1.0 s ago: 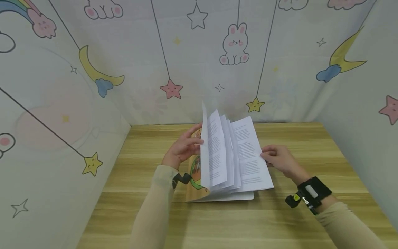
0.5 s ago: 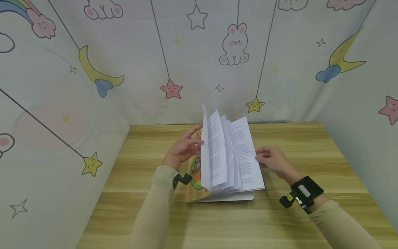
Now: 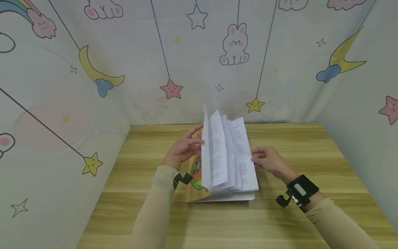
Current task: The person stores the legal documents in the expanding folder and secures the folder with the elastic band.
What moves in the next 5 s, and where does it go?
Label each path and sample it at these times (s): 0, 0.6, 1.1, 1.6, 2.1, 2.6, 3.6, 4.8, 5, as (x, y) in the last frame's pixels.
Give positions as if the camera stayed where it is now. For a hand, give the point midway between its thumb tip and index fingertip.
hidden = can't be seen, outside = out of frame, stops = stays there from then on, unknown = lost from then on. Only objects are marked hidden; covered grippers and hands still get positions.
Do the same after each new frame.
left hand: (202, 132) (203, 133) (203, 133) (203, 132) (203, 133) (207, 134) (225, 143) (218, 160) (215, 161)
right hand: (247, 156) (243, 157) (240, 157) (237, 160) (236, 159) (238, 160) (254, 158) (251, 159) (248, 158)

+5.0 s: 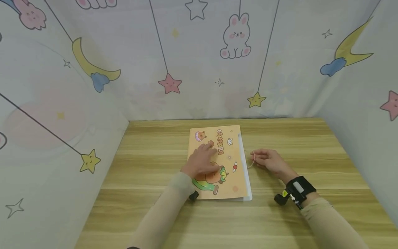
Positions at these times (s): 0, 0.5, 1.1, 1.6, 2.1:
thin elastic band: (251, 160) (239, 157) (231, 158) hidden hidden
right hand: (248, 155) (235, 155) (226, 154) (225, 159) (225, 159)

